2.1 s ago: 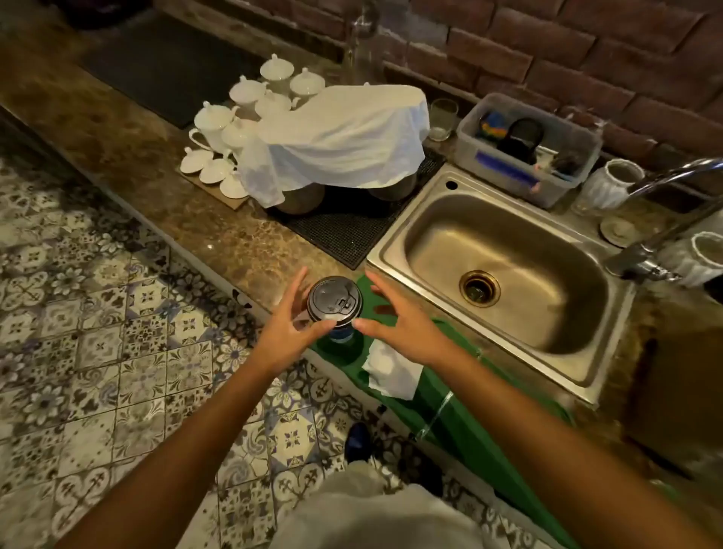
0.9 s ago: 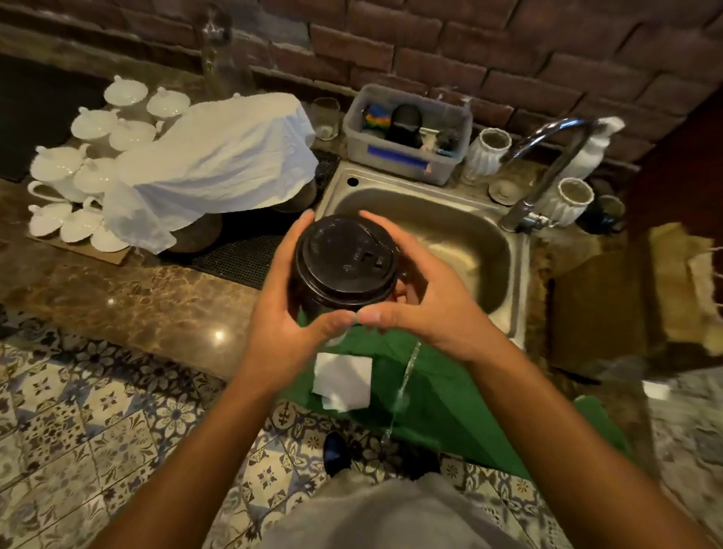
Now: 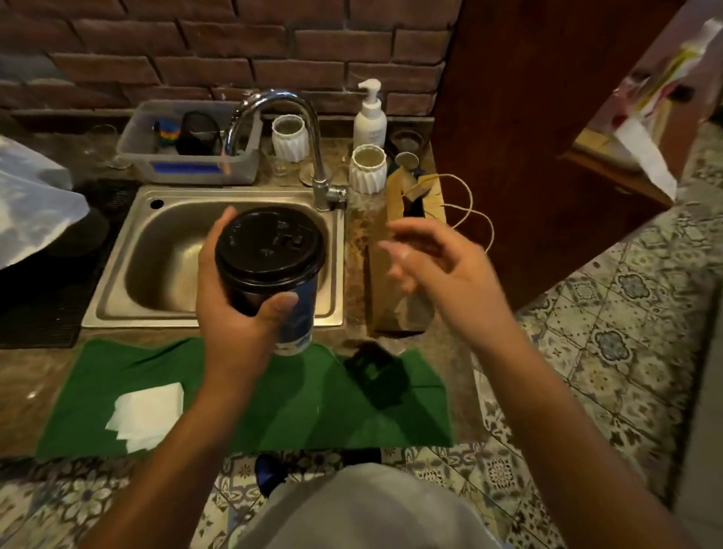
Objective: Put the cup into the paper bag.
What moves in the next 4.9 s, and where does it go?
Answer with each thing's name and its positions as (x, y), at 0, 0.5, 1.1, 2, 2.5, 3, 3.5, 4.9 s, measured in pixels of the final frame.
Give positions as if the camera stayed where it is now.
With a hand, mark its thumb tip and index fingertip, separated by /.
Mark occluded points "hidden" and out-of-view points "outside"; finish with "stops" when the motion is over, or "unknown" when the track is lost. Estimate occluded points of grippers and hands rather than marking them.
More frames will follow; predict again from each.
blue paper cup with black lid: (275, 277) (343, 299) (277, 345) (225, 349) (352, 250) (430, 230) (522, 177) (391, 303)
brown paper bag: (401, 260) (411, 261) (394, 270) (368, 340) (373, 356) (373, 356) (374, 341) (390, 347)
left hand: (292, 282)/(244, 221) (377, 307)/(313, 251) (306, 352)/(237, 289) (246, 369)/(191, 272) (390, 260)/(305, 152) (467, 212)/(387, 117) (367, 314)/(335, 249) (352, 319)/(347, 269)
right hand: (396, 252)/(389, 224) (450, 233)/(458, 220) (404, 244)/(425, 226) (421, 315)/(437, 292) (377, 281)/(399, 189) (428, 255)/(450, 145) (520, 198)/(582, 106) (386, 336)/(399, 267)

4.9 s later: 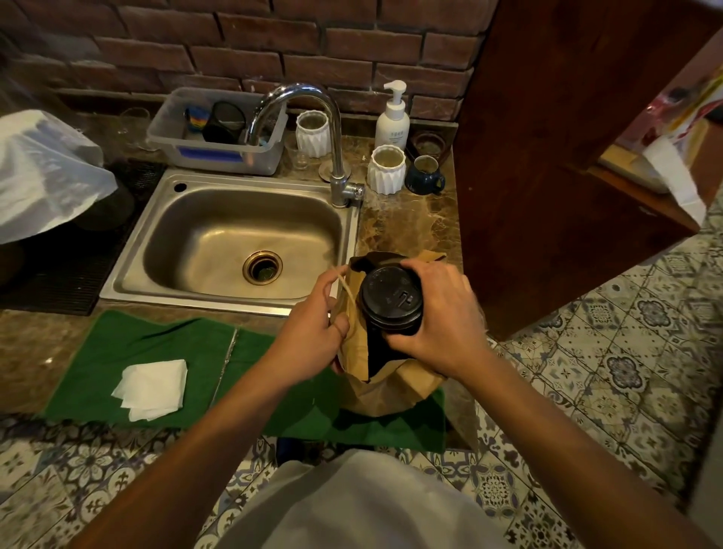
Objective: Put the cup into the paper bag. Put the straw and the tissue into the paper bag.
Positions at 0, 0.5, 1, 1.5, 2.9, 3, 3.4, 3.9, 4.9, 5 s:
blue paper cup with black lid: (391, 301) (371, 299) (367, 321) (390, 265) stops
brown paper bag: (386, 345) (381, 347) (379, 338) (362, 332) (384, 294) (385, 292) (381, 273) stops
wrapped straw: (224, 368) (224, 368) (224, 368) (224, 368) (224, 368) (224, 368) (224, 368) (224, 368) (209, 389) (208, 389)
left hand: (350, 314)/(350, 264) (343, 307)/(338, 259) (336, 298)/(330, 244) (319, 292)/(308, 244) (353, 252)/(343, 225) (356, 251)/(343, 223) (305, 251)/(287, 216) (95, 363)/(104, 344) (152, 386)/(150, 353) (154, 385)/(151, 360)
right hand: (383, 333)/(402, 266) (375, 339)/(364, 251) (374, 324)/(361, 269) (362, 294)/(367, 249) (409, 250)/(427, 269) (410, 249)/(426, 269) (405, 209)/(407, 200) (172, 335)/(176, 287) (205, 384)/(216, 396) (204, 383)/(210, 396)

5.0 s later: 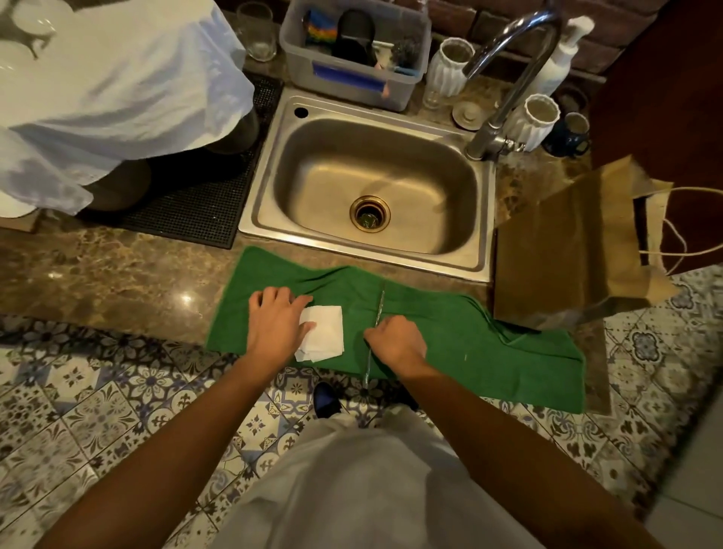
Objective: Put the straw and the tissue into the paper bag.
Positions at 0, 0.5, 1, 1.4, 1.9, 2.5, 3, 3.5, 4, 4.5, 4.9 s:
brown paper bag: (582, 249) (582, 249) (582, 249) (582, 249) (582, 249) (582, 249) (582, 249) (585, 268) (586, 268) (584, 267) (582, 260)
wrapped straw: (373, 337) (395, 305) (568, 236) outside outside outside outside (658, 203) (646, 200) (614, 223) hidden
white tissue: (321, 333) (327, 306) (497, 289) (709, 286) outside (679, 220) (640, 208) (615, 210) (611, 209) (609, 208) (613, 189)
left hand: (312, 328)/(304, 303) (318, 300)/(318, 288) (485, 274)/(500, 200) (693, 266)/outside outside (630, 223)/(657, 179) (640, 255)/(619, 214) (604, 242)/(601, 211) (598, 247)/(607, 218) (598, 246)/(603, 216) (596, 243)/(599, 203)
right hand: (368, 331)/(376, 345) (395, 302)/(402, 260) (564, 266)/(516, 260) outside/(703, 268) outside outside outside (643, 252)/(630, 217) (628, 248)/(643, 231) (616, 239)/(606, 232) (692, 186)/(692, 156)

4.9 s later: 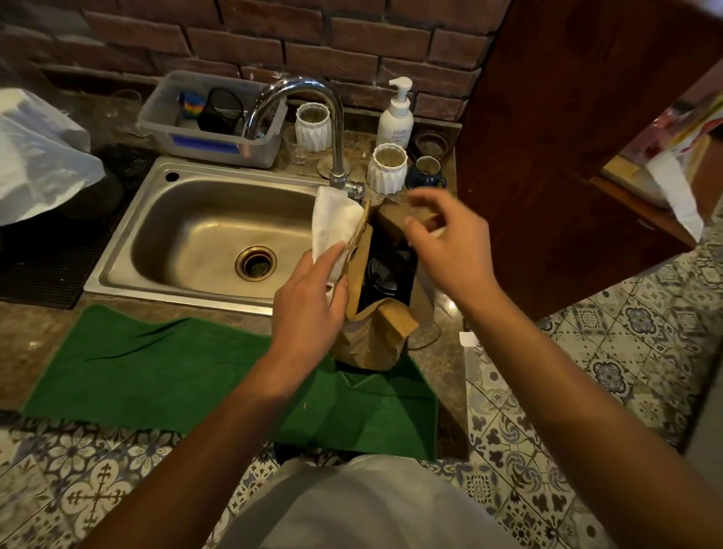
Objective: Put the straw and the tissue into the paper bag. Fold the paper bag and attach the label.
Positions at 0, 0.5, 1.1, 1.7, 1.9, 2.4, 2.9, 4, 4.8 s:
brown paper bag: (378, 294) (383, 299) (382, 303) (382, 301) (384, 302) (377, 300) (381, 300) (384, 288) (366, 315)
white tissue: (334, 226) (335, 222) (410, 223) (391, 289) (401, 292) (374, 289) hidden hidden hidden
left hand: (342, 278)/(339, 240) (341, 282)/(346, 242) (345, 282)/(336, 242) (335, 280)/(337, 244) (337, 279)/(338, 244) (339, 281)/(341, 247) (339, 282)/(342, 245) (401, 323)/(348, 252) (318, 313)/(337, 274)
right hand: (408, 217)/(410, 190) (344, 205)/(345, 201) (441, 222)/(436, 216) (415, 281)/(408, 269) (419, 277)/(414, 271) (385, 283)/(388, 279) (414, 250)/(413, 235) (407, 224)/(414, 219) (425, 253)/(422, 254)

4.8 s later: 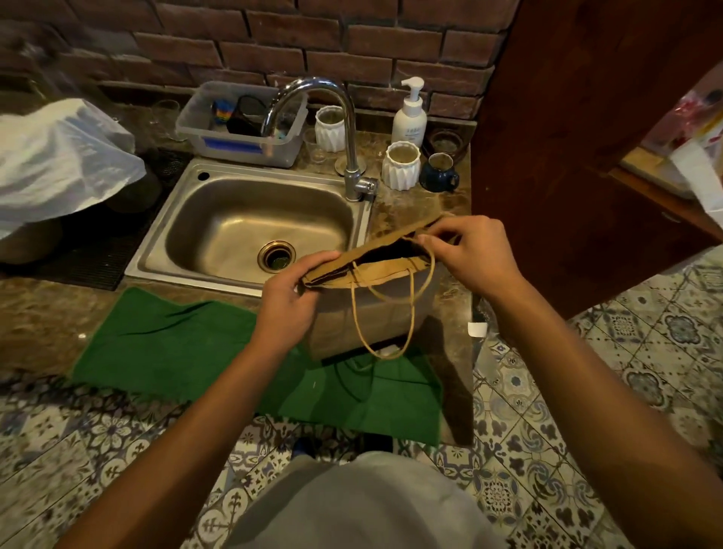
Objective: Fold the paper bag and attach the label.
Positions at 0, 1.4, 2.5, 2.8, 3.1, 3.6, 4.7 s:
brown paper bag: (367, 297) (308, 362) stops
left hand: (319, 290)/(336, 251) (264, 330)/(274, 319) (329, 338)/(338, 309) (325, 341)/(343, 287) (318, 352)/(333, 286) (314, 332)/(311, 306) (312, 321)/(308, 313)
right hand: (420, 234)/(419, 236) (381, 347)/(366, 324) (339, 339)/(344, 318) (327, 329)/(342, 307) (321, 337)/(337, 314) (330, 350)/(347, 314) (329, 329)/(340, 322)

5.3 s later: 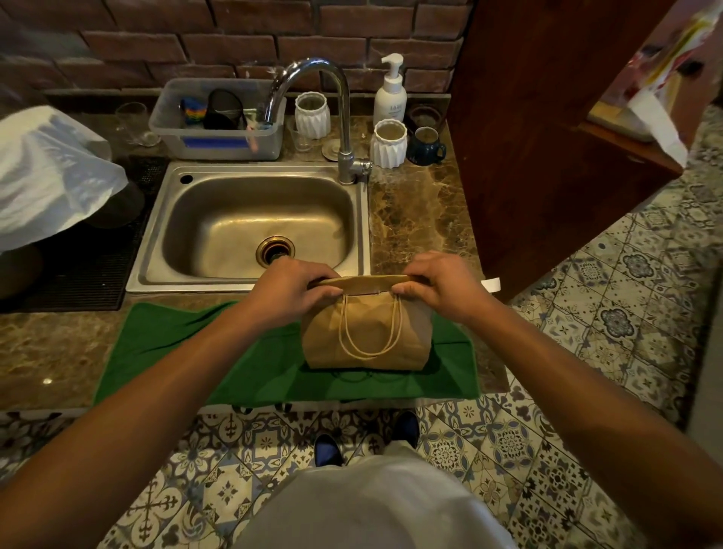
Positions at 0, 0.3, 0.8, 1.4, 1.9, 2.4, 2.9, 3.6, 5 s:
brown paper bag: (367, 325) (376, 327) (384, 321) (390, 317) (383, 313) (396, 310) (394, 305) (395, 310) (401, 315)
small white label: (491, 285) (491, 285) (491, 285) hidden hidden hidden (502, 279) (489, 244) (413, 294)
left hand: (340, 289)/(344, 278) (351, 291)/(352, 284) (356, 288)/(352, 289) (360, 287)/(357, 289) (384, 276)/(369, 284) (394, 277)/(384, 278) (372, 278)/(362, 292) (381, 287)/(371, 303) (393, 300)/(395, 302)
right hand: (391, 289)/(402, 290) (386, 294)/(384, 283) (393, 283)/(394, 277) (395, 286)/(404, 277) (412, 277)/(422, 275) (445, 272)/(447, 270) (492, 276)/(501, 290) (469, 252)/(471, 257) (387, 294)/(400, 306)

